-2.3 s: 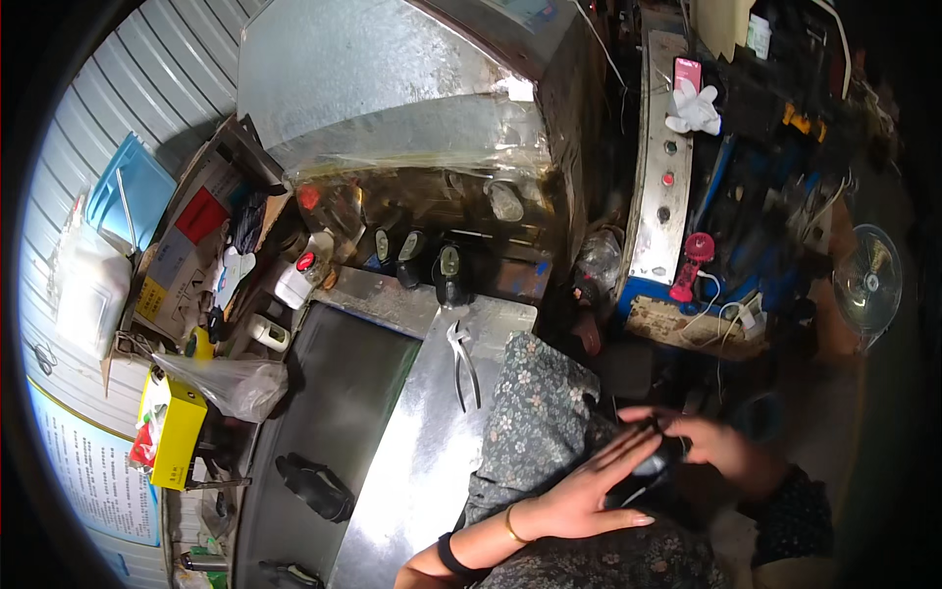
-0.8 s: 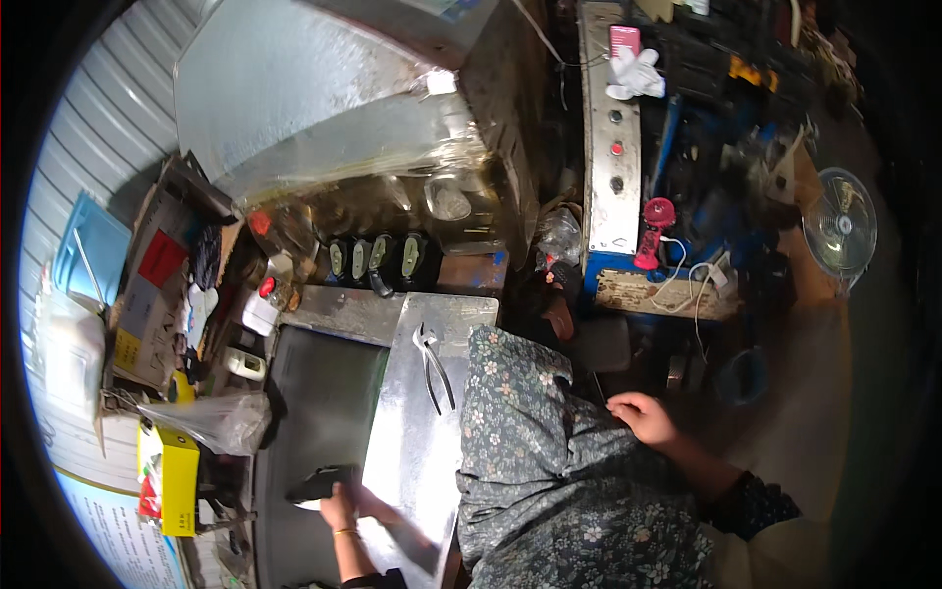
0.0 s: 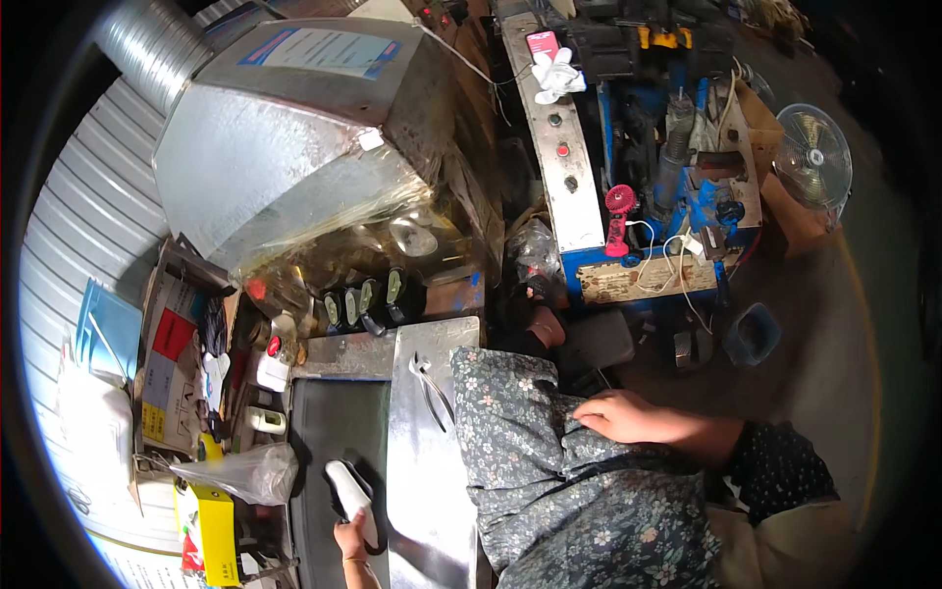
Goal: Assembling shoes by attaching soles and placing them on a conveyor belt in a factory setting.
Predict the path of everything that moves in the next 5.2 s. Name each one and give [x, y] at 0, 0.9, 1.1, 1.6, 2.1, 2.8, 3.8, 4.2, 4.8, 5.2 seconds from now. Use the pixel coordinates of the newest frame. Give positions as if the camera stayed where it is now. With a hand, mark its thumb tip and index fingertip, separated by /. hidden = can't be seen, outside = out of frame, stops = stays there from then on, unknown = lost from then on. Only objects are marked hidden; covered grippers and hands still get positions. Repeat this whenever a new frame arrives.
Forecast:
black shoe with white insole: [353, 501] [553, 459] [545, 455] [548, 459] [542, 457] [521, 447] [527, 466] [522, 467] [530, 470] [530, 471]
left hand: [362, 510]/[356, 514] [486, 424]/[484, 400] [519, 430]/[481, 400] [507, 435]/[474, 415] [505, 435]/[470, 413] [502, 466]/[483, 453] [478, 430]/[475, 407] stops
right hand: [583, 422]/[576, 415] [522, 442]/[503, 409] [561, 441]/[548, 420] [545, 424]/[548, 432] [565, 455]/[557, 428] [532, 452]/[525, 412] [481, 400]/[466, 414] [473, 400]/[458, 413] [488, 416]/[468, 414] [490, 428]/[464, 404]

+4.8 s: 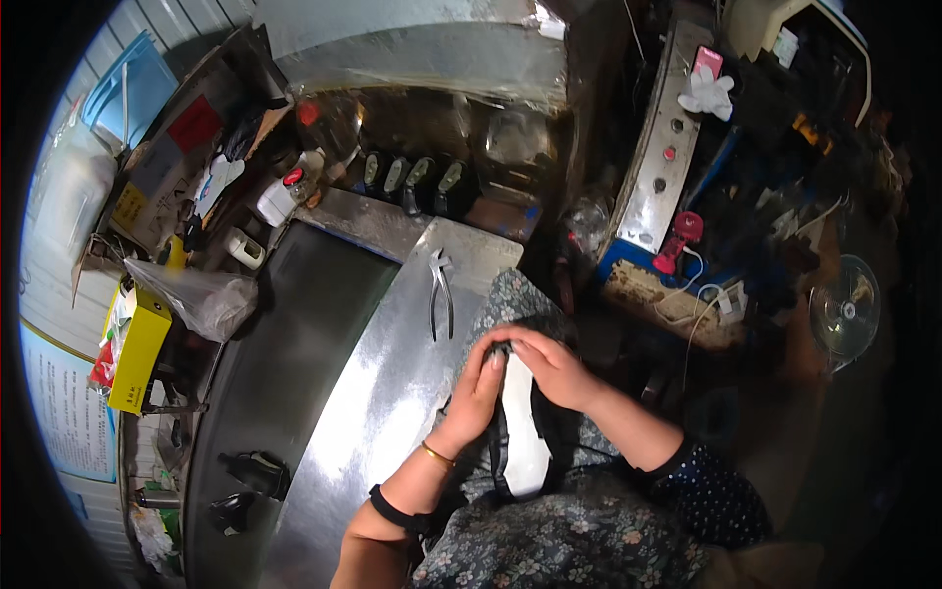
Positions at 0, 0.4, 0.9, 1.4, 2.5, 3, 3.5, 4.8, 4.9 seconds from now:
black shoe with white insole: [520, 420] [518, 422] [506, 419] [391, 403] [526, 409] [537, 406] [529, 402] [528, 391] [526, 391]
metal lasting pliers: [440, 290] [440, 290] [445, 289] [449, 288] [579, 411] [564, 412] [559, 405] [546, 382] [543, 382]
left hand: [501, 361]/[500, 332] [497, 356]/[496, 326] [501, 402]/[473, 344] [336, 396]/[318, 391] [478, 371]/[481, 355] [494, 363]/[506, 358] [506, 363]/[503, 356] [524, 419]/[511, 354] [522, 416]/[507, 351]
right hand: [516, 346]/[494, 334] [511, 359]/[498, 323] [500, 326]/[479, 325] [445, 318]/[455, 300] [596, 456]/[572, 448] [572, 447]/[582, 449] [583, 437]/[558, 444] [567, 415]/[561, 438] [567, 413]/[565, 435]

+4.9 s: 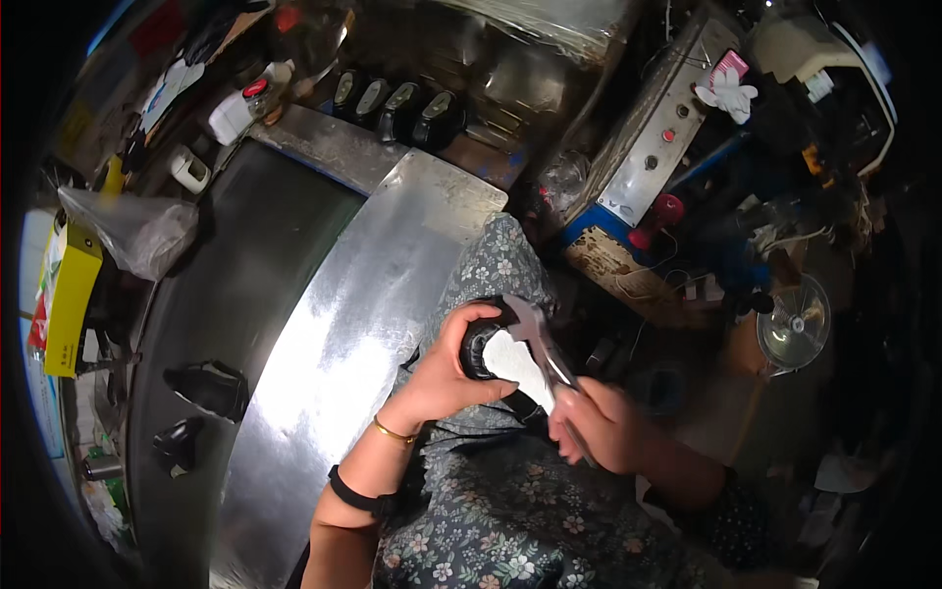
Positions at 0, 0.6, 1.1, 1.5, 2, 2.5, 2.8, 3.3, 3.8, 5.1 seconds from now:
black shoe with white insole: [515, 361] [506, 380] [481, 368] [483, 362] [490, 396] [556, 376] [666, 353] [541, 132] [480, 108] [492, 116]
black shoe with white insole: [208, 389] [208, 389] [208, 389] [208, 389] [208, 389] [208, 389] [208, 389] [208, 389] [233, 338] [488, 312]
metal lasting pliers: [545, 358] [579, 330] [526, 339] [528, 367] [527, 265] [380, 279] stops
left hand: [506, 388]/[498, 313] [508, 395]/[493, 310] [507, 396]/[490, 311] [512, 396]/[497, 310] [500, 403]/[485, 317] [519, 385]/[479, 313] [597, 398]/[612, 336] [381, 309]/[375, 291] [245, 348]/[244, 362] [406, 308]/[387, 289]
right hand: [569, 395]/[560, 417] [577, 396]/[578, 405] [556, 390]/[568, 403] [542, 409]/[553, 416] [542, 322]/[555, 335] [463, 336]/[459, 321] [650, 378]/[651, 337] [546, 178]/[571, 158] [489, 146]/[507, 125] [473, 344]/[476, 295]

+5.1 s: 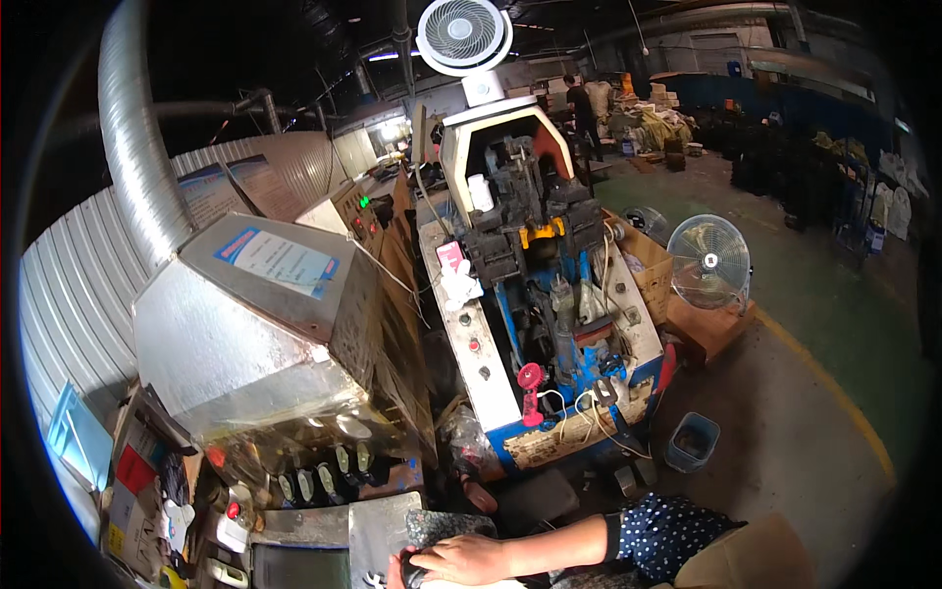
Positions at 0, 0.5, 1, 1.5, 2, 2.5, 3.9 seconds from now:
black shoe with white insole: [417, 570] [441, 578] [468, 585] outside hidden hidden hidden
left hand: outside [415, 563]/[390, 552] [448, 574]/[418, 560] [425, 554]/[401, 538] [415, 511]/[399, 490] [408, 551]/[397, 534] [426, 584]/[427, 564]
right hand: [432, 588]/[413, 565] [443, 571]/[416, 559] [485, 551]/[479, 559] [455, 584]/[465, 571] [465, 522]/[454, 512] [454, 530]/[439, 524] [423, 569]/[419, 568]

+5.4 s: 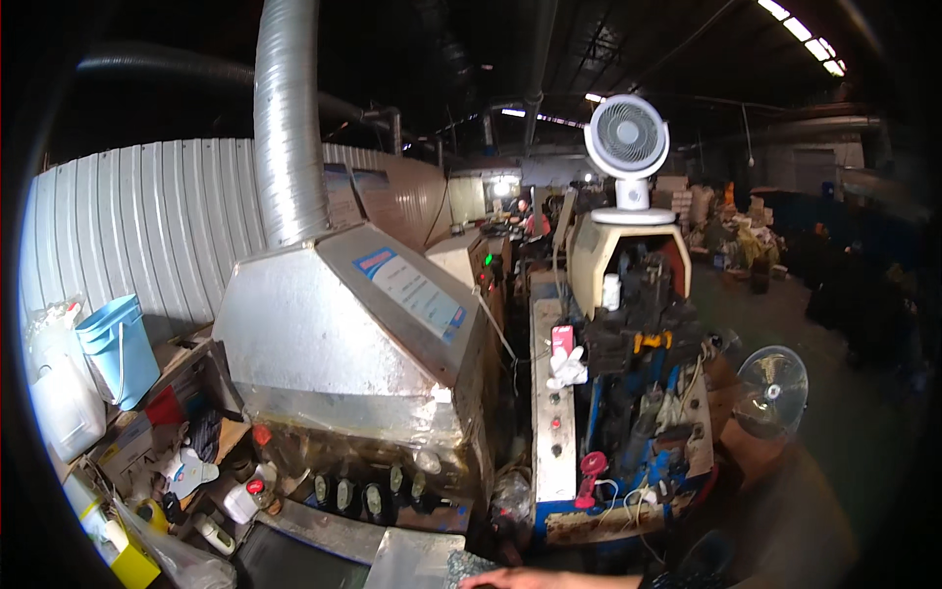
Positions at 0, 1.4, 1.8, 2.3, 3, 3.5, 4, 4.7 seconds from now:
black shoe with white insole: hidden [481, 529] [442, 486] [437, 493] stops
black shoe on green last: [374, 502] [374, 502] [374, 502] [369, 475] hidden hidden hidden hidden
left hand: outside/[487, 586] outside outside outside outside outside outside [464, 586]/[479, 584]
right hand: [484, 587]/[462, 583] [522, 515]/[511, 511] [432, 511]/[438, 484] [373, 499]/[366, 494] [364, 520]/[358, 516] [593, 558]/[585, 560] [450, 584]/[439, 572] outside

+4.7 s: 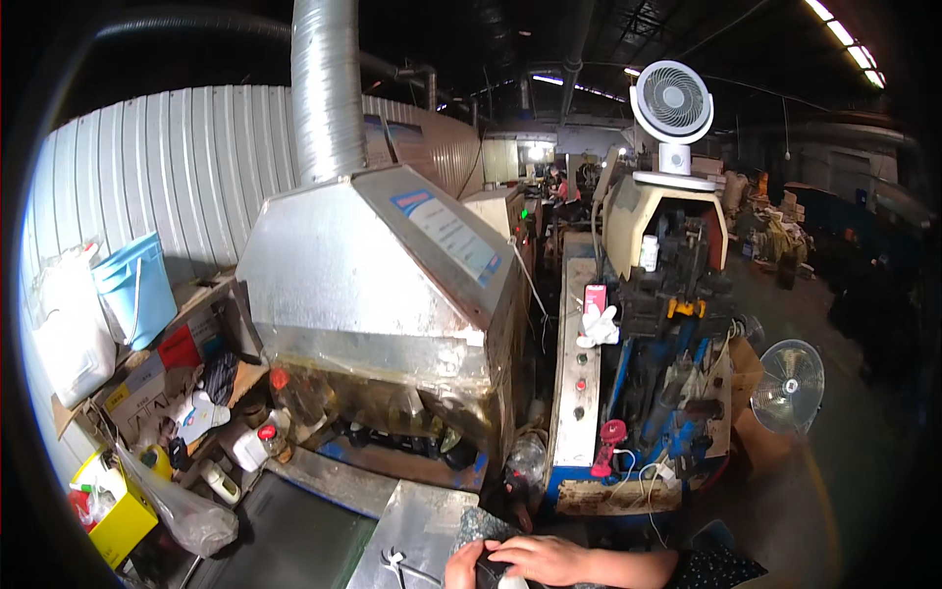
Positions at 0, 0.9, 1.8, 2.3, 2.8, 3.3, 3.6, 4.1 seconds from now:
black shoe with white insole: [497, 573] [487, 562] [511, 586] outside outside outside outside outside
left hand: [478, 545]/[493, 544] [475, 558]/[463, 538] [490, 559]/[475, 542] [461, 562]/[449, 575] outside [495, 559]/[501, 554] [496, 561]/[489, 552] [497, 557]/[492, 544]
right hand: [510, 576]/[492, 556] [517, 565]/[514, 563] [521, 578]/[511, 569] outside/[511, 571] outside/[519, 567] [519, 536]/[483, 547] [499, 558]/[477, 549] [503, 550]/[485, 547]

